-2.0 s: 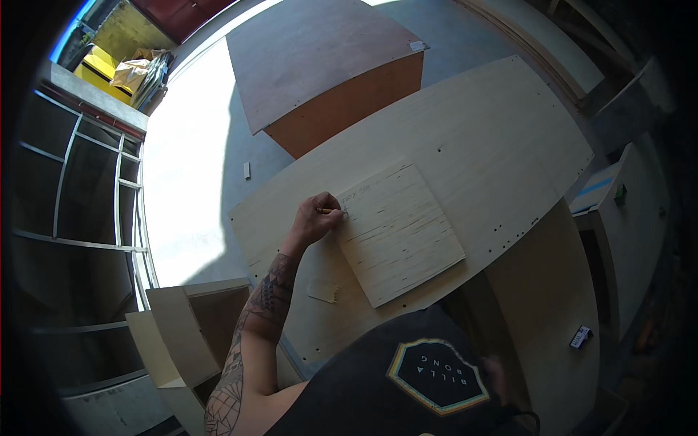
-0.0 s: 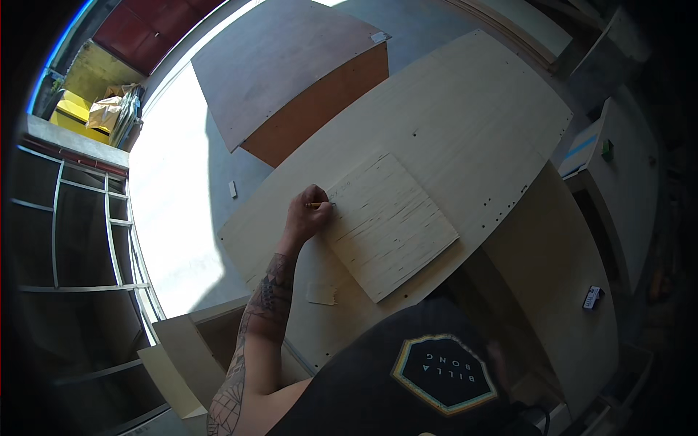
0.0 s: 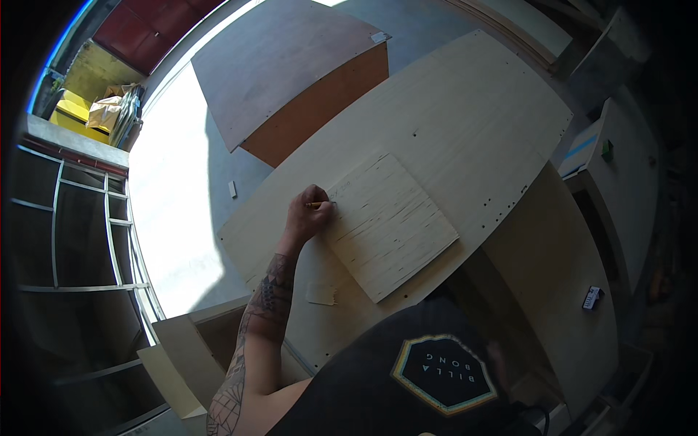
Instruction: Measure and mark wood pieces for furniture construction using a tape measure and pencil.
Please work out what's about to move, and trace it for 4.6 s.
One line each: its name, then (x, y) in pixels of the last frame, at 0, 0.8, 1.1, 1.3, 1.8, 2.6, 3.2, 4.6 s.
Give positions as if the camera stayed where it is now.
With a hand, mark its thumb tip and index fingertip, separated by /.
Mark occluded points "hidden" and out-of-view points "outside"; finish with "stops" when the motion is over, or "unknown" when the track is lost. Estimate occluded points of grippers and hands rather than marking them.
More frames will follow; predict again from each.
pencil: (317, 205) (324, 204) (317, 202) (311, 198) (299, 206) hidden hidden hidden
yellow tape measure: hidden hidden hidden hidden hidden (494, 389) outside (482, 382)
left hand: (327, 203)/(323, 204) (332, 202)/(329, 204) (328, 200)/(326, 202) (321, 197)/(322, 197) (316, 189)/(327, 189) (477, 314)/(472, 321) (461, 283)/(460, 286) (473, 244)/(474, 246)
right hand: (477, 344)/(477, 341) (473, 344)/(470, 342) (472, 344)/(469, 342) (469, 350)/(467, 351) (479, 368)/(477, 374) (493, 392)/(494, 385) outside (502, 384)/(494, 384)

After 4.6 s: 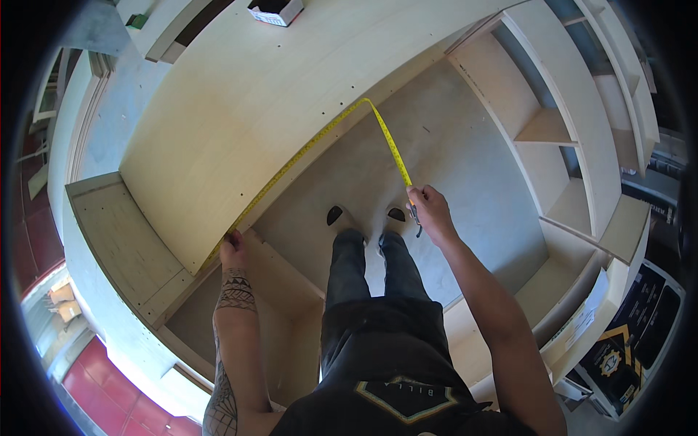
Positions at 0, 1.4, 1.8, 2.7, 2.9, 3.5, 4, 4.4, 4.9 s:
yellow tape measure: (413, 203) (473, 219) (543, 153) (499, 116) (495, 109) (491, 107) (497, 114) (505, 114) (507, 105)
left hand: (224, 232)/(227, 227) (313, 189)/(320, 187) (394, 93)/(398, 94) (355, 89)/(360, 87) stops
right hand: (410, 188)/(410, 200) (486, 196)/(476, 202) (551, 133)/(543, 139) (525, 88)/(519, 96) (523, 85)/(517, 95) (520, 86)/(513, 94) (524, 90)/(518, 98) (527, 93)/(522, 101) (526, 85)/(521, 93)

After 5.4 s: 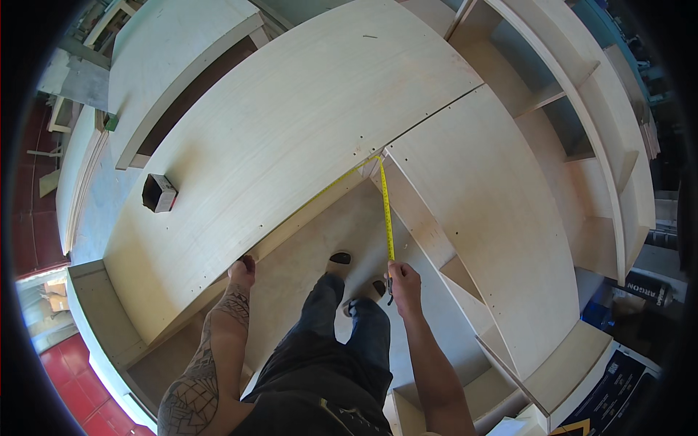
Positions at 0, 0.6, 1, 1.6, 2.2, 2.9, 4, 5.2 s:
yellow tape measure: (390, 276) (418, 272) (427, 267) (425, 265) (421, 265) (421, 265) (418, 266) (440, 253)
right hand: (392, 262)/(387, 268) (418, 260)/(415, 264) (426, 256)/(423, 262) (423, 256)/(421, 258) (418, 258)/(418, 260) (419, 258)/(419, 262) (417, 259)/(415, 261) (433, 248)/(439, 245)

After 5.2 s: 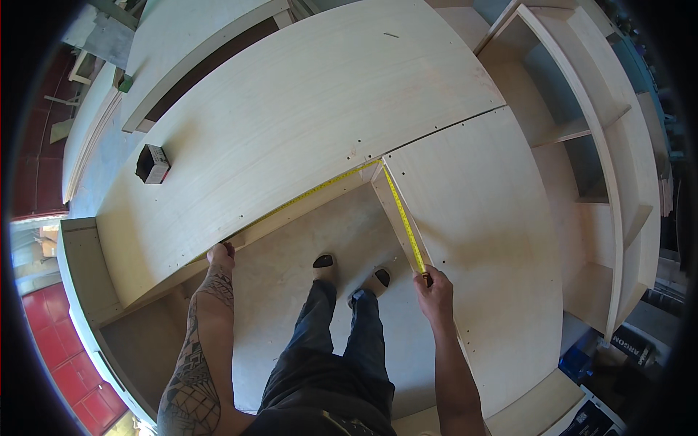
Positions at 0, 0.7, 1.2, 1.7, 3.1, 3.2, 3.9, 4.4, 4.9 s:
yellow tape measure: (425, 278) (437, 273) (438, 271) (439, 269) (439, 268) (439, 268) (440, 272) (415, 351) (339, 394)
left hand: (220, 243)/(221, 239) (221, 241)/(222, 239) (220, 242)/(221, 238) (220, 241)/(222, 238) (221, 241)/(222, 238) (221, 242)/(223, 238) (229, 239)/(231, 237) (227, 307)/(231, 307) (208, 345)/(213, 344)
right hand: (416, 274)/(424, 271) (428, 271)/(436, 263) (432, 269)/(437, 264) unknown

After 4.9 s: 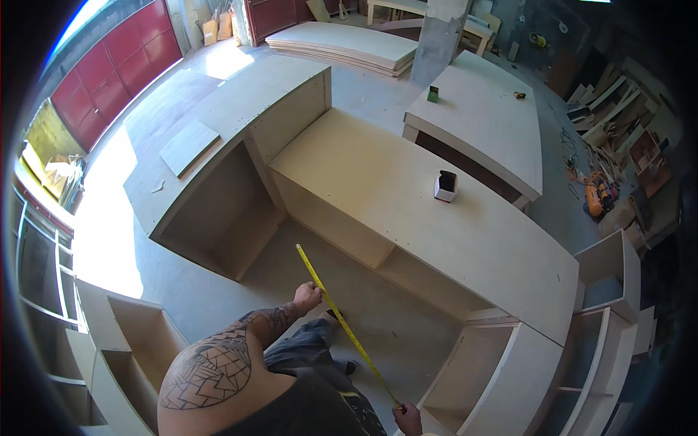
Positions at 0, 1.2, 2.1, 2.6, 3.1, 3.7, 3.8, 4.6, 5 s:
yellow tape measure: (400, 409) (318, 196) (261, 162) (256, 163) (256, 163) (254, 165) (253, 165) (255, 167) (256, 170)
left hand: (320, 288)/(321, 292) (172, 149)/(172, 151) (176, 150)/(176, 152) (177, 148)/(177, 150) (177, 148)/(178, 150) (178, 147)/(179, 148) (179, 147)/(179, 149) (181, 143)/(181, 145) (183, 143)/(183, 145)
right hand: (396, 408)/(401, 403) (322, 182)/(321, 182) (265, 152)/(266, 151) (260, 153)/(262, 153) (259, 153)/(260, 154) (256, 156)/(257, 157) (255, 156)/(257, 157) (256, 159)/(258, 160) (257, 162)/(259, 163)

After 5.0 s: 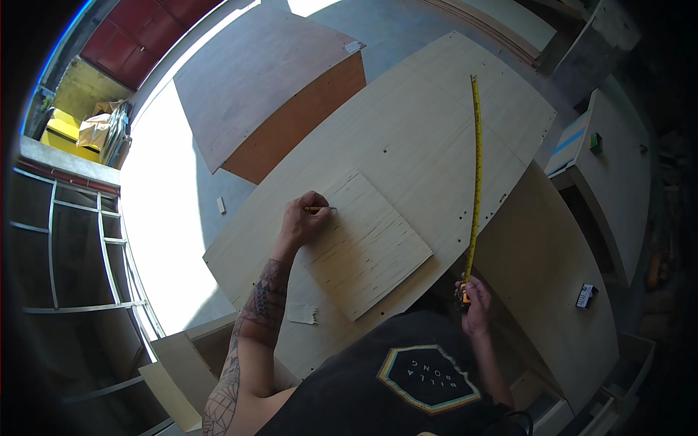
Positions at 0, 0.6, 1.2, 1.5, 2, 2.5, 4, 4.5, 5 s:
yellow tape measure: (465, 295) (470, 324) (439, 428) outside outside outside (478, 338) (471, 344) (446, 356)
left hand: (326, 208)/(323, 209) (342, 200)/(355, 204) (488, 388)/(480, 383) (474, 416)/(465, 412) (513, 378)/(505, 379) (509, 378)/(501, 374) (326, 208)/(325, 207) (317, 206)/(316, 206) (302, 171)/(303, 167)
right hand: (469, 285)/(465, 276) (477, 316)/(475, 307) (443, 420)/(443, 415) outside/(426, 435) outside outside/(438, 434) (488, 327)/(485, 317) (480, 335)/(477, 324) (451, 350)/(451, 342)

